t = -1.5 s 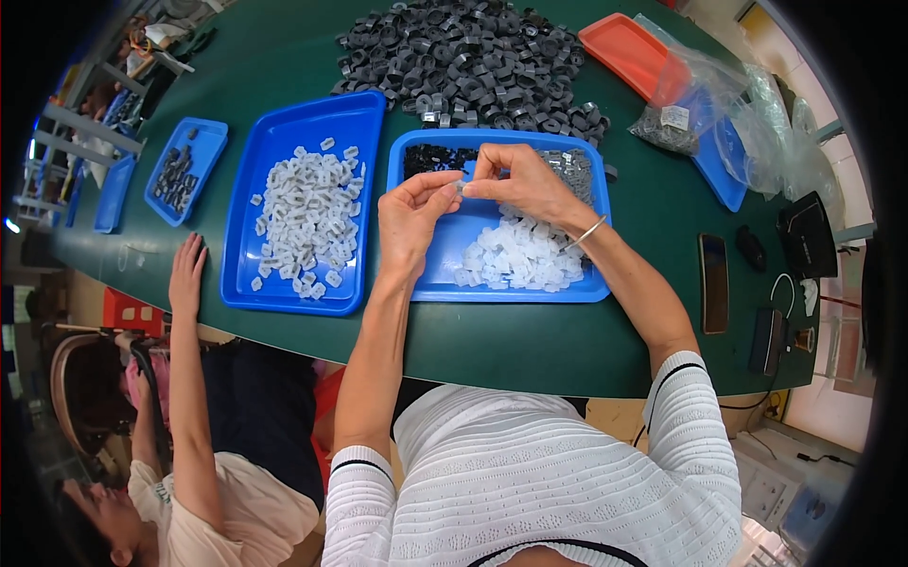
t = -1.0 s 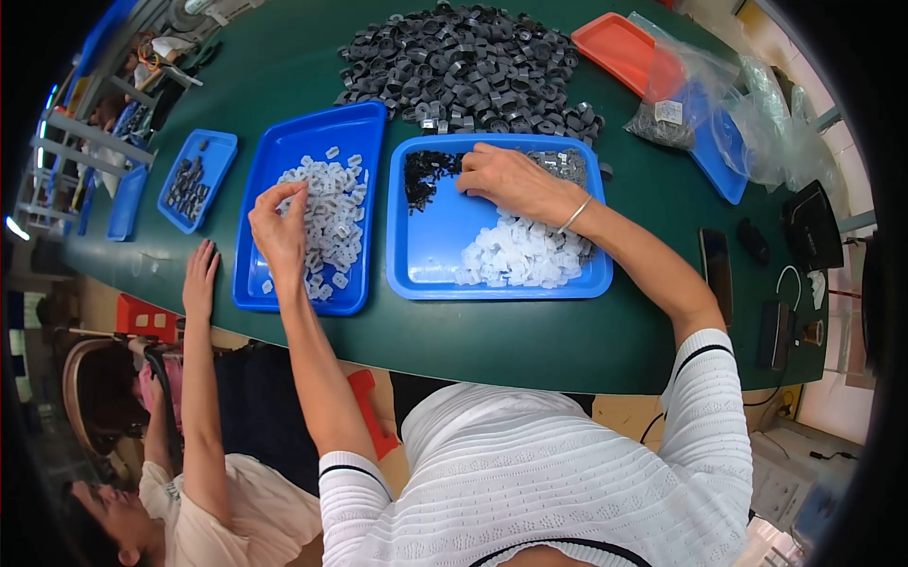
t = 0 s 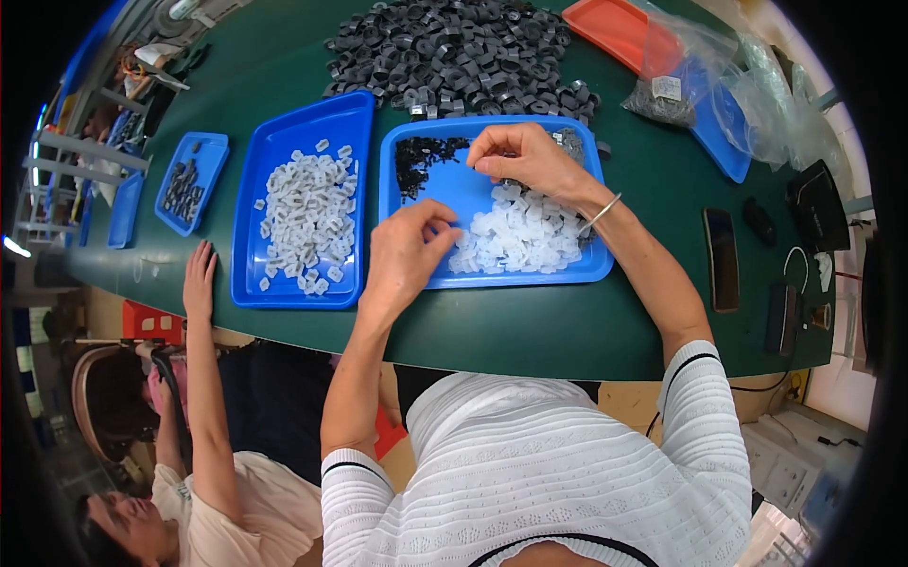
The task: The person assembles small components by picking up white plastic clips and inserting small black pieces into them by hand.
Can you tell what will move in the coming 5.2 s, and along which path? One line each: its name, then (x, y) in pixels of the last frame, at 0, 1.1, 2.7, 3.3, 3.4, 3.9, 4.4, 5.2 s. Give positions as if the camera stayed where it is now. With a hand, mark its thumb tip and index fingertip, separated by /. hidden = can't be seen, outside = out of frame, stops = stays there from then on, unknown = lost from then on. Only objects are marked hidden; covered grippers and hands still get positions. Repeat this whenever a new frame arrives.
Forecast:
white plastic clip: (457, 234) (459, 164) (472, 181) (454, 179) (456, 178) (461, 177) (457, 177) (452, 173)
left hand: (455, 233)/(449, 223) (449, 165)/(454, 162) (473, 183)/(466, 175) (451, 184)/(450, 175) (453, 182)/(450, 175) (458, 182)/(456, 174) (456, 182)/(454, 174) (449, 176)/(452, 165)
right hand: (477, 167)/(473, 167) (476, 168)/(465, 138) (476, 186)/(465, 144) (504, 147)/(500, 138) (501, 153)/(497, 143) (489, 160)/(492, 157) (493, 151)/(495, 147) (476, 131)/(476, 121)

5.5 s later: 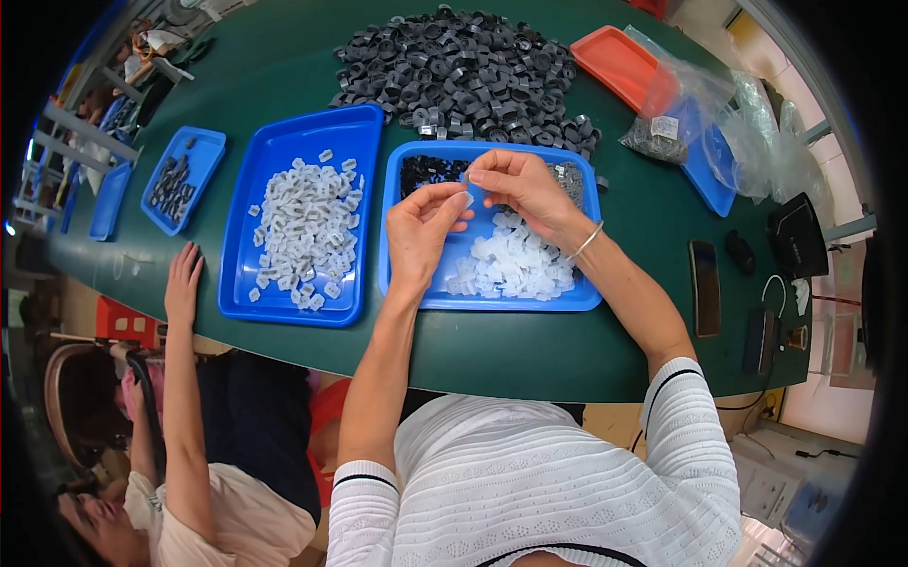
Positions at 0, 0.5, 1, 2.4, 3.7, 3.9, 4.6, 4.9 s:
right hand: (476, 176)/(473, 177) (474, 184)/(473, 191) (479, 187)/(482, 193) (475, 206)/(486, 210) stops

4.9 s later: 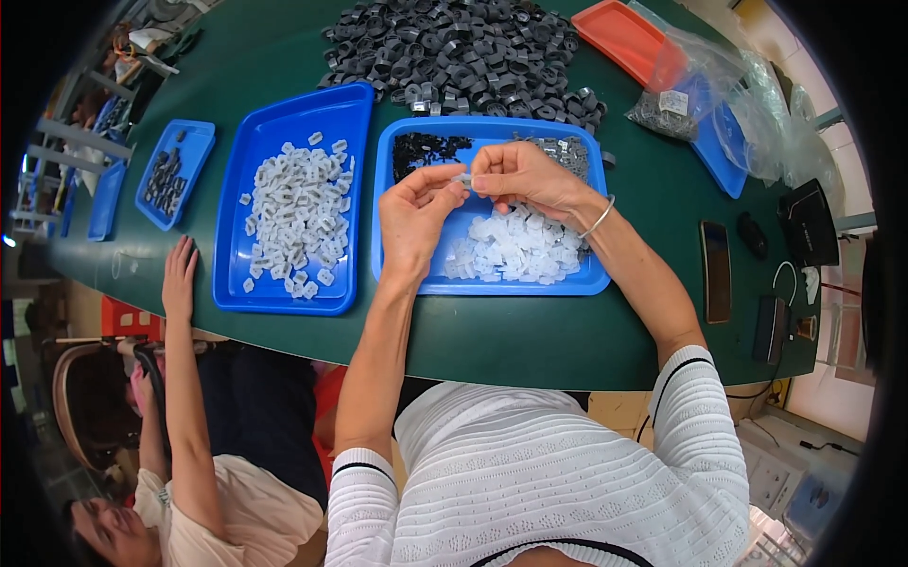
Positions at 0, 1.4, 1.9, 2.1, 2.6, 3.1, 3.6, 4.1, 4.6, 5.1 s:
white plastic clip: hidden hidden hidden hidden hidden (470, 217) (459, 192) (462, 176) (451, 176) (477, 172)
left hand: (461, 187)/(461, 171) (321, 143)/(300, 122) (282, 126)/(271, 121) (375, 150)/(377, 138) (481, 234)/(480, 216) (466, 218)/(465, 212) (450, 195)/(452, 180) (454, 182)/(458, 169) (444, 183)/(447, 176) (474, 177)/(471, 171)
right hand: (472, 184)/(481, 187) (508, 144)/(498, 135) (476, 161)/(480, 157) (461, 154)/(464, 153) (491, 153)/(496, 154) (488, 165)/(487, 164) (476, 191)/(474, 192) (473, 175)/(470, 176) (463, 176)/(467, 174) (480, 173)/(487, 155)

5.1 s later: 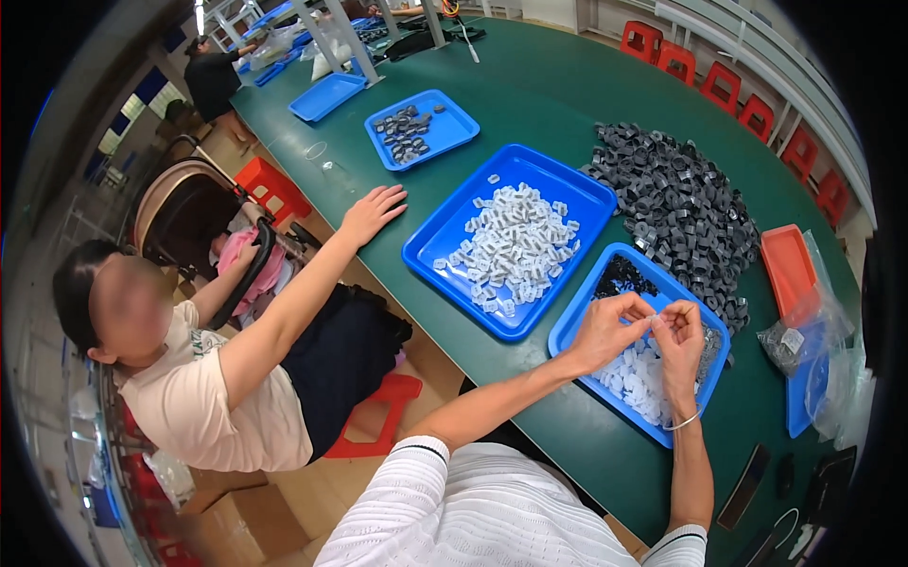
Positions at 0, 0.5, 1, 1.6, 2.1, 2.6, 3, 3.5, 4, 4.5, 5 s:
white plastic clip: (654, 319) (661, 328) (632, 297) (632, 303) (629, 301) (635, 301) (637, 302) (638, 313) stops
left hand: (651, 321)/(651, 315) (659, 329)/(659, 321) (626, 302)/(631, 291) (630, 306)/(631, 300) (629, 303)/(631, 298) (632, 303)/(635, 294) (634, 304)/(634, 297) (635, 309)/(639, 305) stops
right hand: (654, 321)/(666, 311) (660, 332)/(672, 318) (693, 307)/(692, 302) (662, 306)/(662, 300) (677, 296)/(678, 287) (649, 302)/(648, 301) (645, 305)/(642, 307) (648, 310)/(646, 317) (644, 317)/(647, 322) (659, 317)/(661, 301) (647, 315)/(645, 316)

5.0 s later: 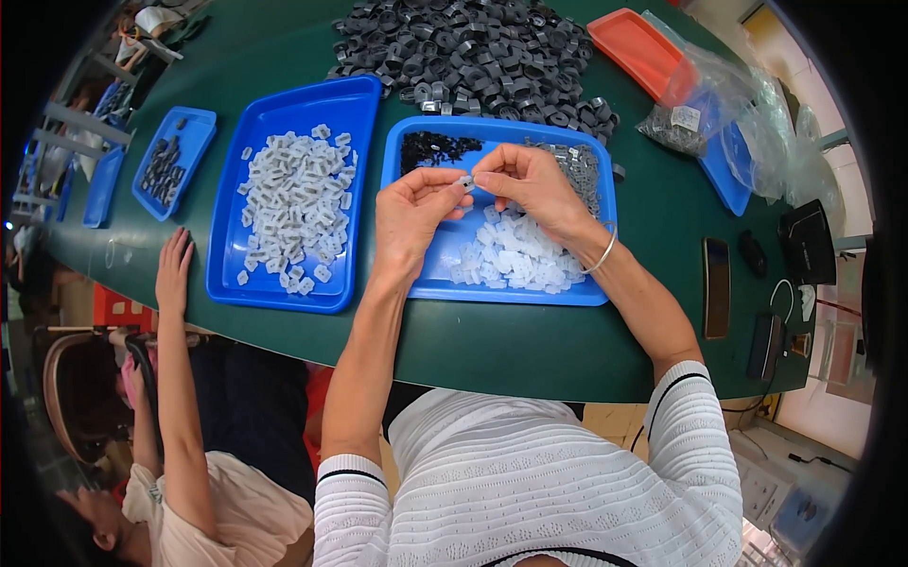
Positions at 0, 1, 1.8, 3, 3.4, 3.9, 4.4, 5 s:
white plastic clip: (463, 207) (463, 207) (463, 207) (444, 154) (453, 165) (463, 167) (470, 171) (461, 168)
left hand: (462, 189)/(463, 176) (465, 192)/(465, 181) (284, 189)/(273, 173) (439, 160)/(434, 151) (447, 168)/(447, 158) (460, 173)/(458, 162) (469, 182)/(467, 168) (462, 170)/(458, 162)
right hand: (477, 179)/(478, 181) (473, 188)/(479, 192) (471, 150)/(471, 147) (483, 164)/(486, 162) (482, 164)/(474, 164) (483, 171)/(486, 159) (481, 173)/(480, 150) (470, 167)/(462, 139)

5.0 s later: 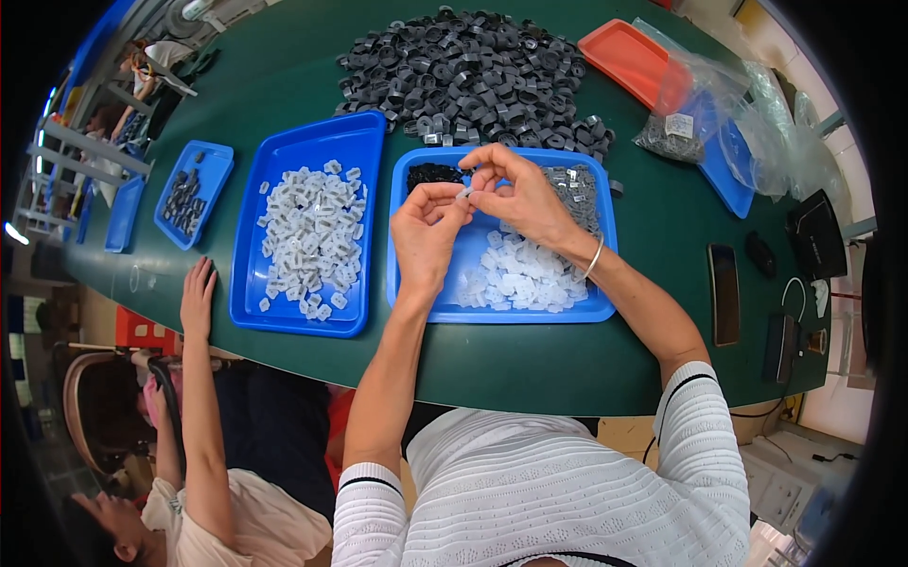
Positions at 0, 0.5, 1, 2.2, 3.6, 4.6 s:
white plastic clip: (464, 197) (466, 205) (459, 199) (477, 210) (463, 194) hidden
left hand: (465, 198)/(461, 191) (469, 212)/(466, 199) (458, 202)/(458, 194) (470, 201)/(475, 202) (461, 202)/(457, 185) (289, 210)/(284, 201)
right hand: (472, 195)/(464, 169) (480, 209)/(469, 180) (520, 181)/(519, 175) (476, 189)/(473, 190) (476, 193)/(482, 197) (491, 175)/(492, 175)

